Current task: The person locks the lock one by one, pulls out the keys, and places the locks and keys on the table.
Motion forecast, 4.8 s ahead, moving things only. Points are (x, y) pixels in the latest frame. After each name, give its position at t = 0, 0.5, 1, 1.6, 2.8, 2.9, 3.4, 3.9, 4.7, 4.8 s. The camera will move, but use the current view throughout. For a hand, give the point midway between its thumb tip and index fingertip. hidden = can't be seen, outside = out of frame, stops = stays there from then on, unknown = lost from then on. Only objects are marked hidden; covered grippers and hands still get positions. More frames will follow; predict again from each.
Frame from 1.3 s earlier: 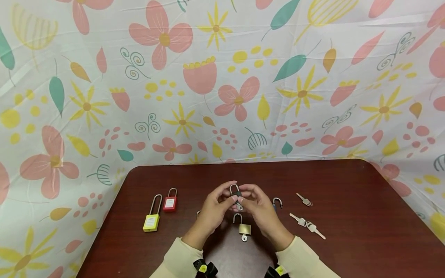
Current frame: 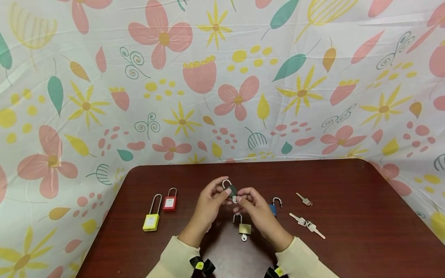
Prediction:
black padlock: (232, 189) (230, 189) (228, 187) (227, 186) (203, 186) (199, 188) (185, 202) (181, 220) (181, 228) (181, 228)
small silver key: (235, 199) (235, 198) (234, 198) (234, 198) (258, 183) (262, 183) (285, 186) (299, 191) (316, 202) (318, 203)
left hand: (237, 184) (236, 184) (234, 182) (231, 180) (209, 180) (206, 182) (193, 196) (190, 215) (190, 223) (189, 223)
right hand: (244, 196) (244, 197) (242, 197) (241, 197) (267, 184) (272, 184) (295, 188) (308, 192) (326, 203) (328, 204)

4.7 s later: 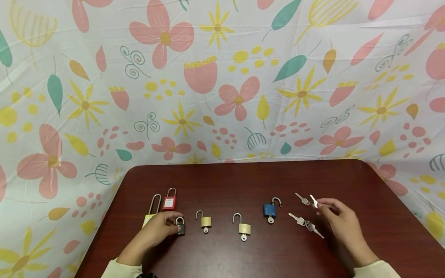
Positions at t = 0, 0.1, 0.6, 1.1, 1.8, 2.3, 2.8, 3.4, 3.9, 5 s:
small silver key: (315, 202) (317, 203) (321, 213) (322, 218) (324, 219) stops
blue padlock: (270, 209) (270, 209) (270, 209) (270, 209) (270, 209) (270, 209) (269, 209) (269, 208) (269, 205) (246, 205)
left hand: (190, 223) (189, 223) (189, 223) (188, 224) (188, 224) (188, 223) (184, 219) (184, 211) (187, 205) (235, 193)
right hand: (324, 202) (327, 204) (331, 214) (332, 217) (309, 207) (280, 207) (273, 208) (273, 209) (273, 206) (248, 209)

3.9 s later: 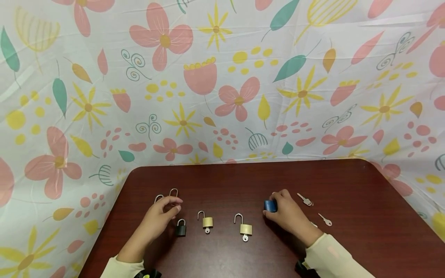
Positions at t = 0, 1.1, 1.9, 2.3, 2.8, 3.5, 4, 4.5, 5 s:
blue padlock: (270, 205) (246, 205) (236, 211) (236, 208) (239, 207) (239, 202) (240, 202) (240, 202) (237, 200)
left hand: (188, 205) (235, 194) (242, 192) (240, 192) (240, 194) (236, 192) (237, 196) (238, 198) (239, 194)
right hand: (274, 207) (249, 209) (239, 213) (241, 209) (243, 207) (246, 206) (248, 204) stops

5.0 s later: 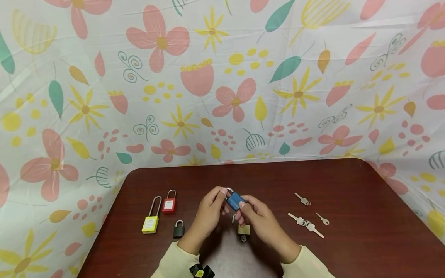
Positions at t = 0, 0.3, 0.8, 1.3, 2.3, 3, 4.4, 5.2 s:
blue padlock: (234, 200) (235, 197) (232, 196) (230, 194) (218, 185) (197, 180) (158, 207) (159, 239)
round-headed silver key: hidden (241, 207) (240, 205) (239, 204) (245, 197) (267, 180) (285, 201) (285, 204)
left hand: (236, 194) (240, 191) (238, 188) (235, 186) (221, 178) (204, 175) (164, 202) (167, 234)
right hand: (245, 202) (245, 202) (247, 204) (246, 202) (252, 198) (276, 182) (293, 199) (293, 201)

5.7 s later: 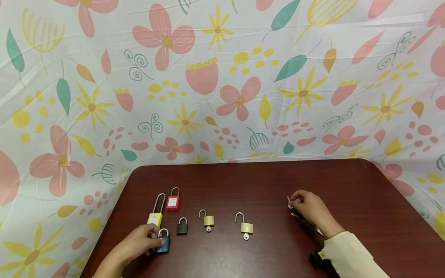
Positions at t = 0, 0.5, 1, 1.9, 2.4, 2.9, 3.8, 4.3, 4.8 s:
small brass padlock: (209, 220) (209, 220) (209, 220) (209, 220) (212, 220) (212, 221) (219, 206) (233, 204) (235, 201)
tiny silver key: (209, 229) (209, 229) (209, 229) (209, 229) (209, 228) hidden hidden (235, 214) (238, 210)
left hand: (170, 240) (168, 245) (176, 230) (208, 213) (213, 211) (215, 212) (225, 197) (236, 193) (236, 193)
right hand: (298, 201) (299, 201) (299, 201) (300, 204) (301, 204) (297, 198) (270, 194) (244, 203) (245, 204)

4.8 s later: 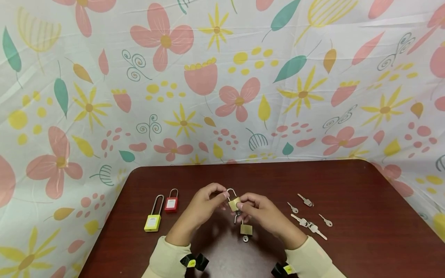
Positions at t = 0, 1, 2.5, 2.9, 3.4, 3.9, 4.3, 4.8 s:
small brass padlock: (234, 203) (238, 201) (236, 195) (236, 193) (235, 193) (233, 193) (221, 184) (211, 181)
tiny silver key: (238, 212) (244, 210) (241, 202) (242, 200) (242, 200) (241, 200) (240, 197) (245, 192)
left hand: (236, 194) (238, 196) (242, 192) (243, 192) (243, 191) (241, 189) (228, 180) (217, 175)
right hand: (244, 206) (247, 201) (248, 198) (250, 200) (249, 200) (248, 200) (249, 197) (254, 194)

